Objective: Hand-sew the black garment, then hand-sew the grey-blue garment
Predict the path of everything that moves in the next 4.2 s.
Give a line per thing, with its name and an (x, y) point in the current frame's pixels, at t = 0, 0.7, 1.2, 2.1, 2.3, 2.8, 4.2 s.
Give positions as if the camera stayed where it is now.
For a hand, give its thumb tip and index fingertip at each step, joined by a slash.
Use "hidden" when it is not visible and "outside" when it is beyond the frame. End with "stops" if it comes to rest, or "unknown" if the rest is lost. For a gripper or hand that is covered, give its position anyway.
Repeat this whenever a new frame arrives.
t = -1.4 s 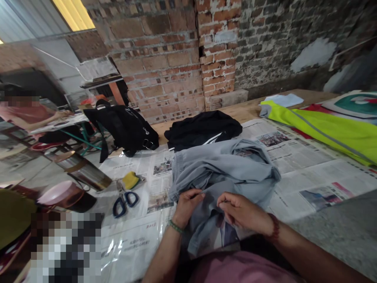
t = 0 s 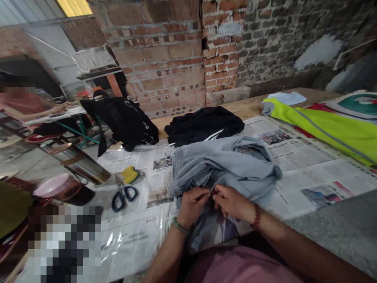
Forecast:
sewing needle with thread: (211, 192) (207, 185) (208, 178) (217, 134) (222, 130) (227, 125) (205, 188)
right hand: (215, 197)/(213, 200) (209, 183)/(208, 185) (208, 174)/(211, 177) (221, 126)/(220, 125) (227, 122)/(226, 121) (232, 118)/(232, 118) (212, 188)/(206, 195)

